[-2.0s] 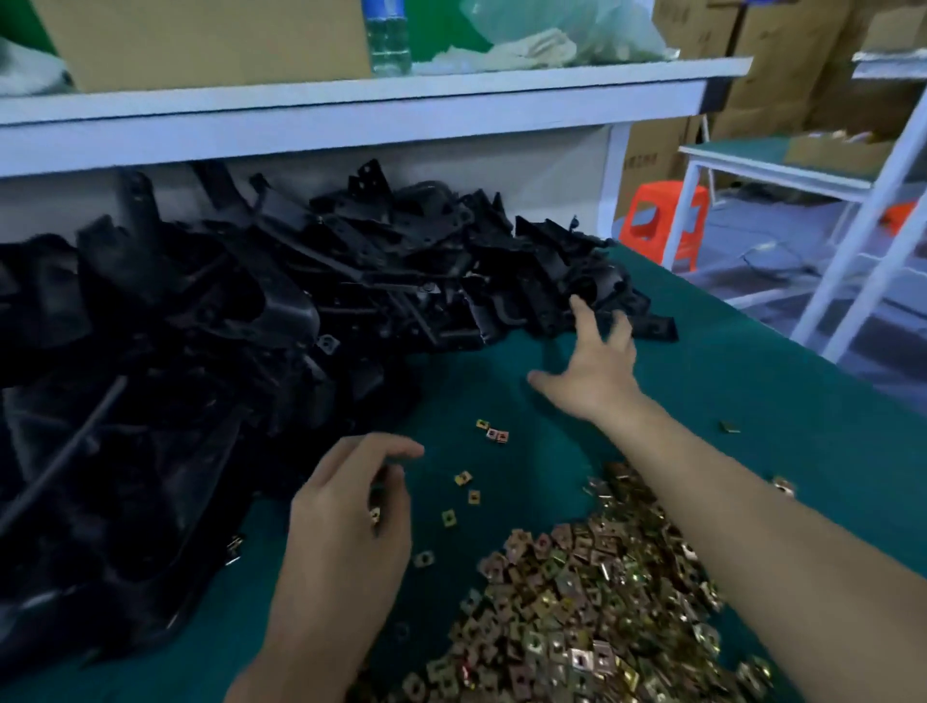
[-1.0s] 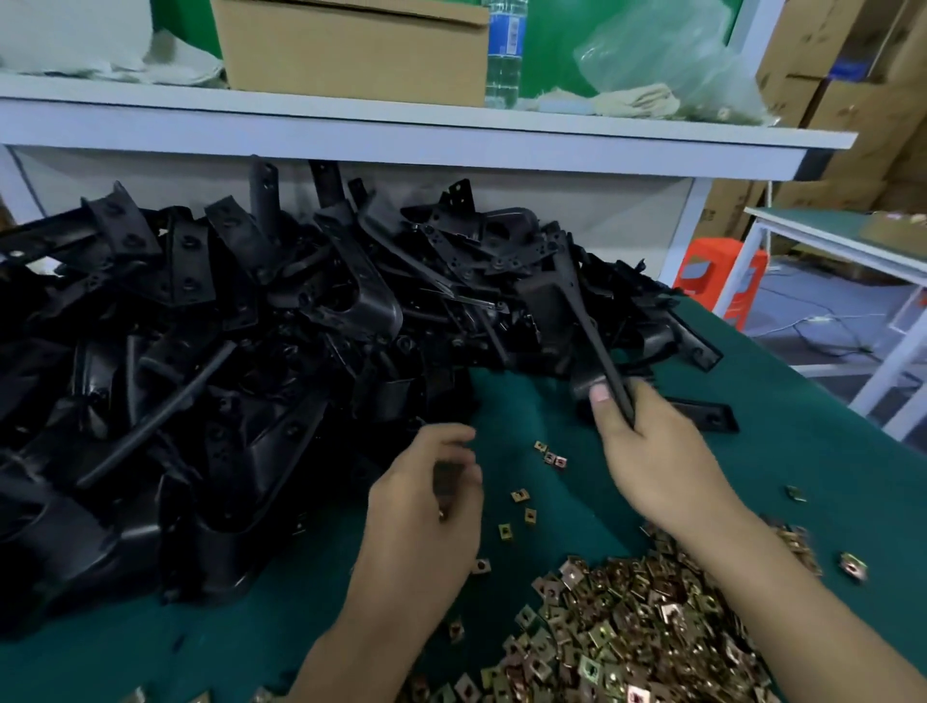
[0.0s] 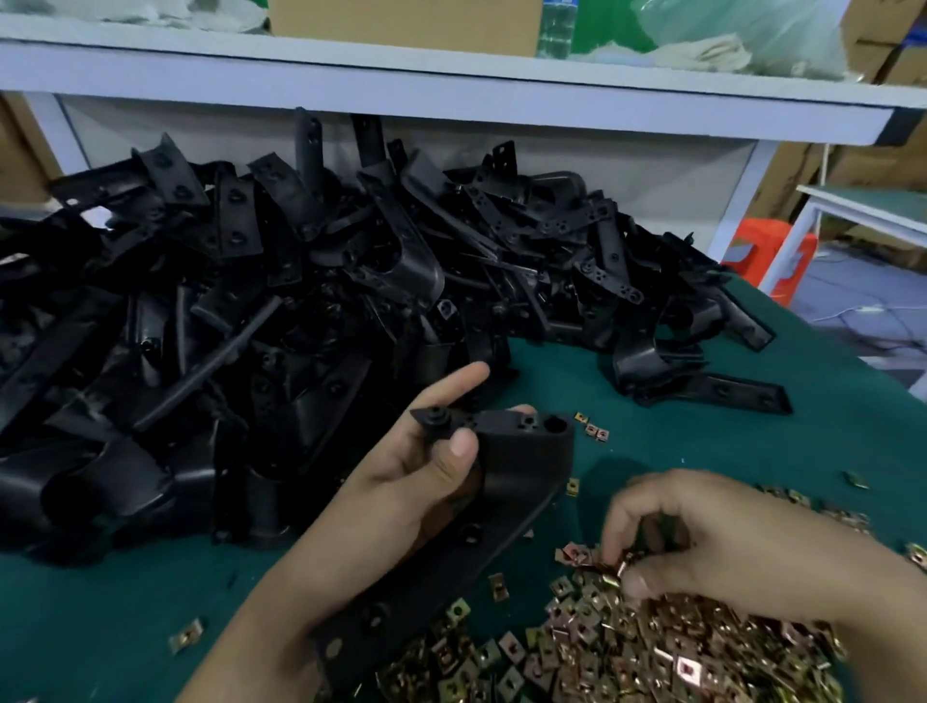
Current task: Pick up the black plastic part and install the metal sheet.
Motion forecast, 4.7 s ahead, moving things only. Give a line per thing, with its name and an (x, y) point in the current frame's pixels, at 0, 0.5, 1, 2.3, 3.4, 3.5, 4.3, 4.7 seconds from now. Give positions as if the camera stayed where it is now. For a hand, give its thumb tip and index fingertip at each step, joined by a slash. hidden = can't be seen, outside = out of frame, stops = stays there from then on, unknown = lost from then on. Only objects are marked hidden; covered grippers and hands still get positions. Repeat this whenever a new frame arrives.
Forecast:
black plastic bracket: (485, 515) (501, 551) (499, 549) (508, 585) (502, 520) (501, 527) (536, 590) (533, 595)
copper-colored metal clip: (624, 568) (599, 457) (595, 448) hidden (523, 411) (530, 420) (606, 525) (607, 531)
brass metal clip: hidden hidden hidden hidden (602, 440) (599, 435) (553, 480) (548, 482)
left hand: (473, 438)/(491, 376) (521, 487)/(542, 442) (522, 474)/(529, 447) (563, 512)/(552, 512) (476, 431)/(509, 425) (486, 433)/(508, 444) (553, 521)/(531, 534) (556, 530)/(544, 537)
right hand: (604, 593)/(588, 556) (591, 479)/(576, 492) (605, 464)/(567, 433) (577, 466)/(560, 453) (597, 460)/(579, 408) (607, 452)/(586, 406) (571, 483)/(545, 461) (562, 486)/(536, 468)

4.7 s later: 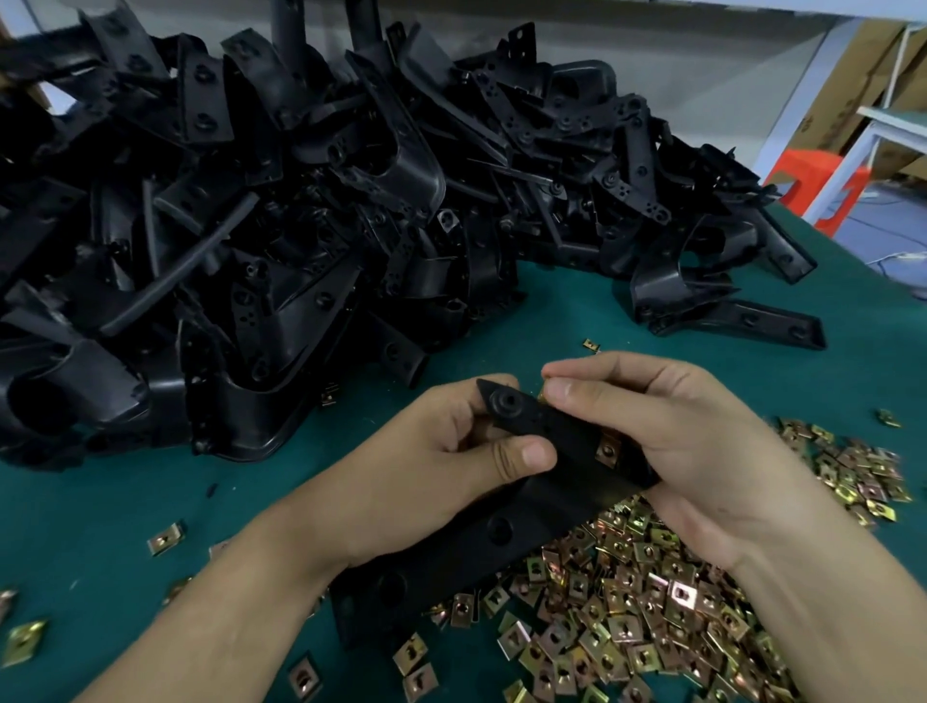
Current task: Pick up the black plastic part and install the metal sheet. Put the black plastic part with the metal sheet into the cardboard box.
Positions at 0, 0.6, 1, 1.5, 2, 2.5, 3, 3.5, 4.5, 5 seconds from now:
black plastic bracket: (519, 510) (514, 509) (507, 507) (504, 482) (639, 429) outside outside hidden hidden hidden
copper-colored metal clip: (608, 451) (609, 452) (593, 421) (576, 386) (751, 367) outside hidden hidden hidden hidden
brass metal clip: (545, 396) (544, 410) (529, 392) (513, 372) (690, 336) outside hidden hidden hidden hidden
black plastic bracket: hidden hidden hidden hidden hidden hidden hidden hidden (259, 200) (271, 299)
left hand: (551, 449)/(537, 456) (559, 447)/(540, 454) (548, 428)/(500, 432) (522, 402)/(521, 398) (575, 493)/(604, 387) outside outside (902, 661)/outside (240, 222)/(192, 138) (386, 305)/(308, 270)
right hand: (560, 397)/(533, 382) (554, 401)/(533, 393) (540, 413)/(519, 413) (529, 422)/(512, 360) (678, 387)/(684, 324) outside outside (885, 572)/(861, 524) (455, 421)/(452, 418) (461, 526)/(465, 504)

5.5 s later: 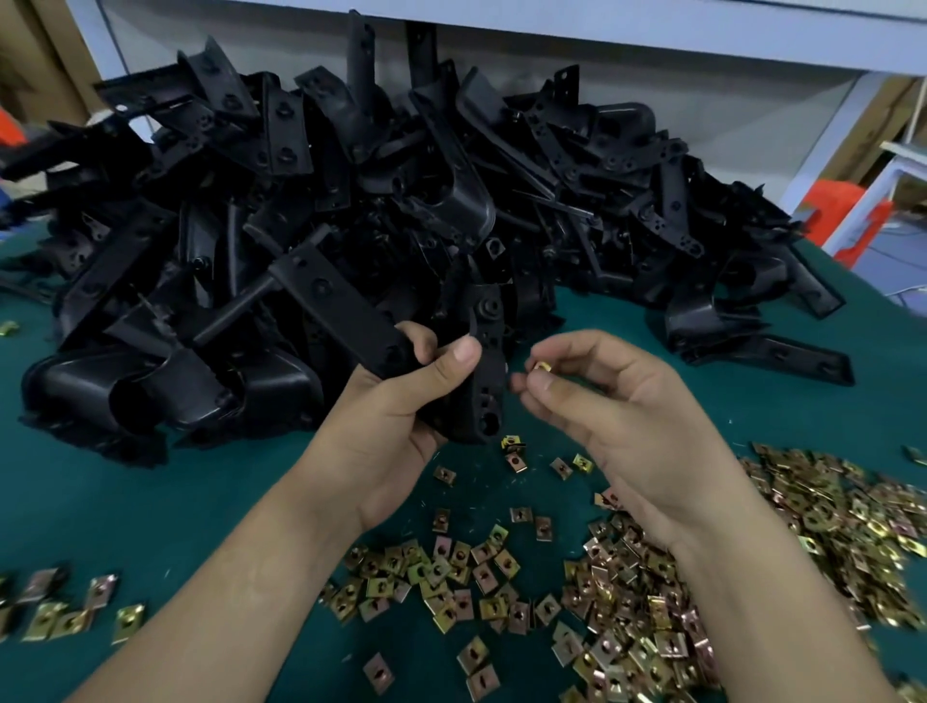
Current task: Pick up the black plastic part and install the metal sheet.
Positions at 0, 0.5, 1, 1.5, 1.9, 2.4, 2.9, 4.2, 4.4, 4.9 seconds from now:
black plastic bracket: (406, 362) (415, 375) (412, 378) (414, 376) (429, 389) (378, 357) (401, 365) (436, 353) (467, 345) (833, 451)
brass metal clip: (542, 368) (527, 353) (521, 350) (521, 370) (492, 348) (458, 323) (489, 332) (527, 322) (551, 313) outside
small metal clip: hidden hidden hidden hidden hidden (484, 551) (507, 379) hidden hidden hidden
left hand: (475, 355)/(430, 369) (488, 361)/(431, 384) (480, 361)/(430, 388) (484, 366)/(430, 389) (500, 390)/(445, 403) (439, 338)/(399, 353) (468, 375)/(417, 362) (476, 358)/(466, 302) (444, 336)/(415, 253) (781, 444)/(766, 298)
right hand: (528, 384)/(527, 359) (543, 365)/(528, 333) (530, 364)/(525, 342) (525, 379)/(521, 360) (509, 392)/(512, 359) (486, 557)/(485, 541) (513, 390)/(489, 370) (523, 383)/(522, 319) (542, 361)/(546, 298) (905, 499)/outside

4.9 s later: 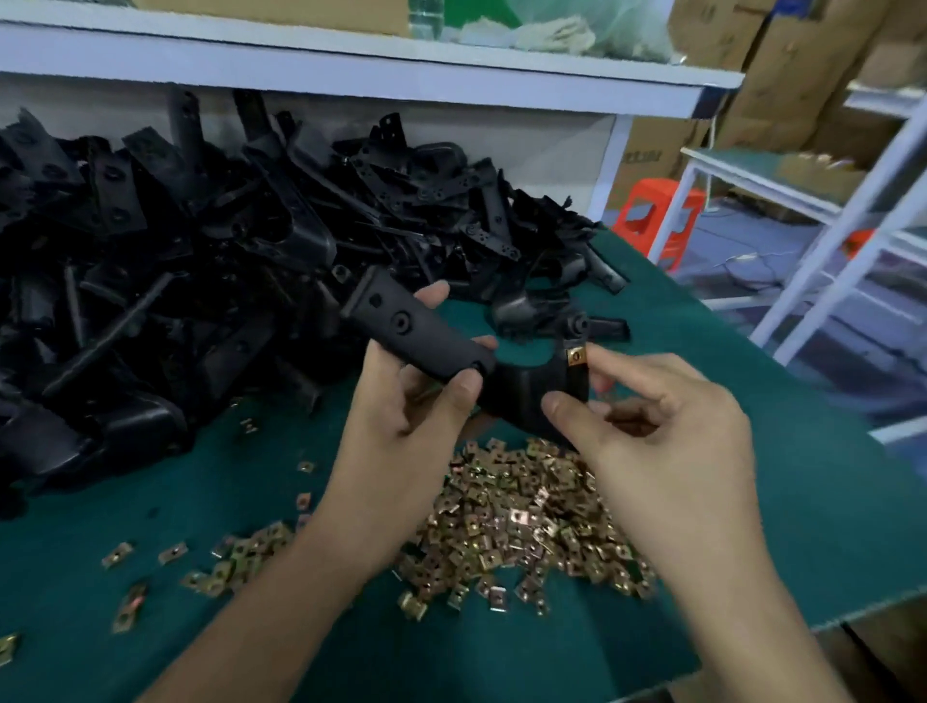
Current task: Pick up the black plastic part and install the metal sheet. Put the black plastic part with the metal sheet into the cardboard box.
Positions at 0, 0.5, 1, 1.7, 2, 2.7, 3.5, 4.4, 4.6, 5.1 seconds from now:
black plastic bracket: (485, 377) outside outside hidden hidden hidden hidden hidden hidden hidden
brass metal clip: (575, 355) outside hidden hidden hidden hidden hidden hidden hidden hidden
black plastic bracket: hidden hidden hidden (233, 343) (233, 343) (164, 321) (209, 332) (203, 381) (202, 385) (206, 391)
brass metal clip: hidden hidden hidden hidden hidden (258, 468) (271, 431) (286, 394) (290, 386) (304, 380)
left hand: (471, 380)/(445, 292) (896, 615)/(914, 522) outside (218, 362)/(137, 292) (229, 391)/(181, 347) (90, 320)/(98, 341) (218, 353)/(231, 324) (250, 377)/(227, 348) (247, 366)/(212, 370) (253, 374)/(210, 379)
right hand: (544, 399)/(559, 354) outside outside (312, 578)/(315, 422) (262, 553)/(245, 476) (264, 472)/(259, 466) (277, 438)/(253, 436) (302, 389)/(273, 387) (294, 383)/(274, 370) (305, 382)/(282, 368)

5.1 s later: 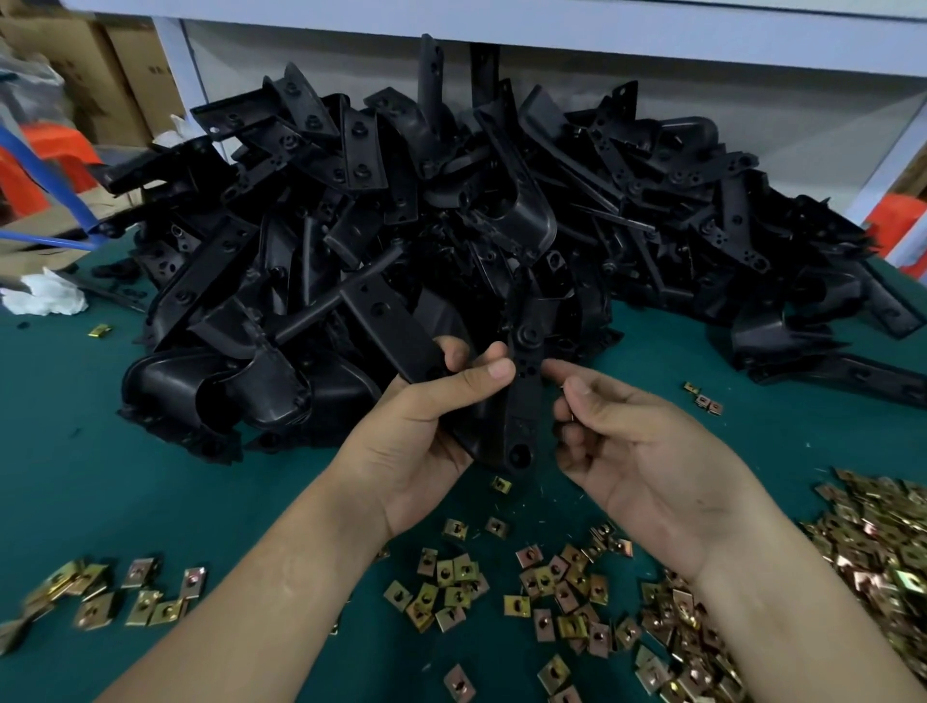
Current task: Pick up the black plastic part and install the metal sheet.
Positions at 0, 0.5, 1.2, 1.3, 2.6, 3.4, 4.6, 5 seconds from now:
black plastic bracket: (442, 380) (442, 379) (429, 376) (427, 373) (438, 384) (439, 386) (422, 366) (427, 373)
brass metal clip: (562, 391) (549, 395) (564, 388) (563, 387) (545, 385) (548, 380) (500, 331) (512, 341)
left hand: (512, 373)/(459, 369) (512, 378)/(456, 372) (496, 371)/(437, 368) (495, 369)/(437, 366) (506, 385)/(447, 379) (503, 386)/(447, 379) (480, 369)/(435, 348) (490, 384)/(448, 354)
right hand: (564, 395)/(535, 371) (548, 408)/(535, 404) (565, 388)/(531, 372) (565, 399)/(532, 383) (558, 389)/(527, 379) (552, 386)/(529, 377) (547, 385)/(525, 385) (543, 396)/(519, 381)

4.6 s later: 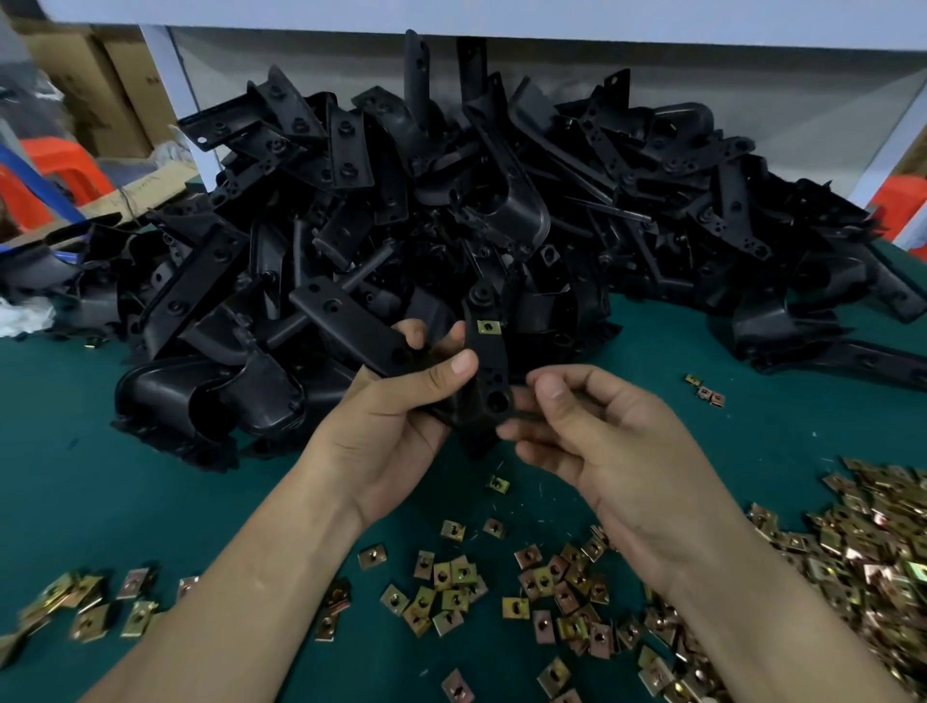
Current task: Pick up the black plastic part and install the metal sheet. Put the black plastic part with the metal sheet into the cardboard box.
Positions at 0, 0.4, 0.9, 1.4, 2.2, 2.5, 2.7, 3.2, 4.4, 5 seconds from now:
black plastic bracket: (413, 365) (417, 373) (415, 371) (422, 372) (536, 350) outside outside outside hidden hidden
brass metal clip: (490, 328) (502, 338) (499, 336) (507, 340) (633, 303) outside outside hidden hidden hidden
copper-colored metal clip: (530, 386) (521, 385) (514, 391) (567, 381) (658, 364) outside outside hidden hidden hidden
black plastic bracket: hidden hidden hidden hidden hidden (540, 356) hidden hidden (453, 331) (423, 310)
left hand: (470, 366)/(425, 347) (480, 382)/(436, 353) (482, 386)/(434, 357) (493, 392)/(432, 369) (579, 365)/(567, 319) outside outside unknown
right hand: (539, 381)/(517, 382) (533, 393)/(510, 378) (530, 397)/(508, 384) (515, 396)/(501, 379) (622, 363)/(634, 306) outside outside outside (537, 561)/(524, 510) (502, 474)/(495, 465)

